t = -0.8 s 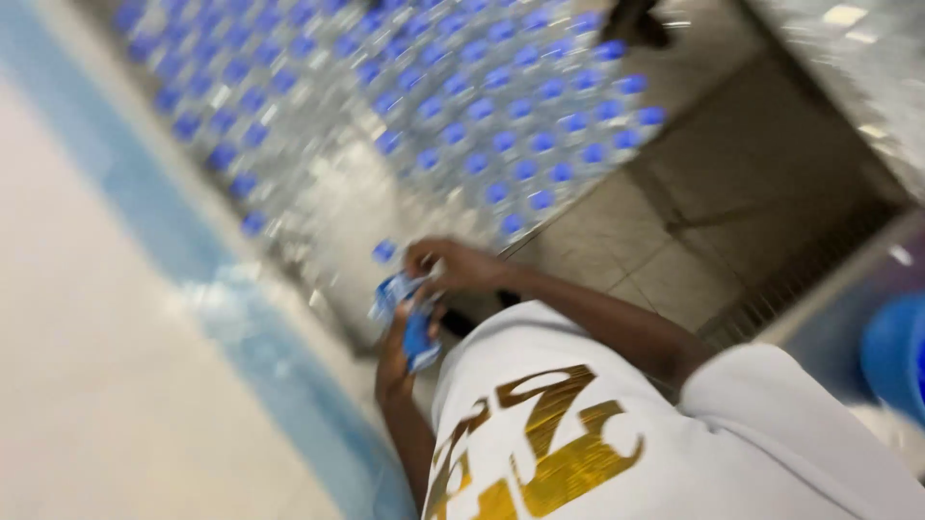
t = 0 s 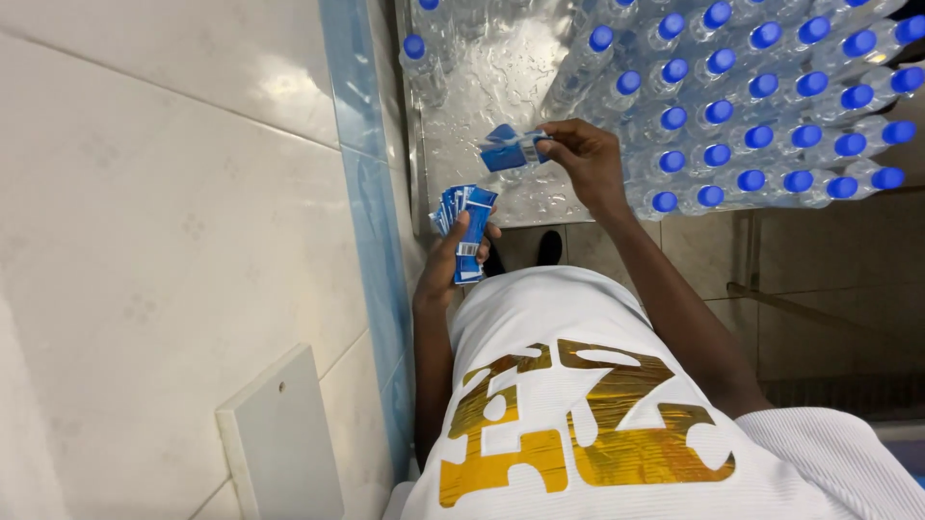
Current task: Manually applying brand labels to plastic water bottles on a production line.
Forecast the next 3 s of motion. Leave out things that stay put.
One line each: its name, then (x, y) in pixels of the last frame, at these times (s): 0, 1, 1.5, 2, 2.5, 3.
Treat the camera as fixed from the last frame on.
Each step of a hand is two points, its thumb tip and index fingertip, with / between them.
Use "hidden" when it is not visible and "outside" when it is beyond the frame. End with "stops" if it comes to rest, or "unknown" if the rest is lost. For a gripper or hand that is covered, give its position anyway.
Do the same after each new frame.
stack of blue and white labels: (467, 231) (487, 256) (480, 240) (477, 239) stops
single blue and white sleeve label: (513, 150) (502, 201) (597, 144) (547, 173) (521, 148) hidden
left hand: (464, 213)/(492, 211) (481, 211)/(523, 234) (465, 214)/(515, 209) (462, 214)/(509, 208) stops
right hand: (536, 145)/(539, 127) (530, 182)/(525, 161) (588, 154)/(580, 126) (563, 154)/(554, 143) (539, 129)/(527, 131) (509, 146)/(519, 151)

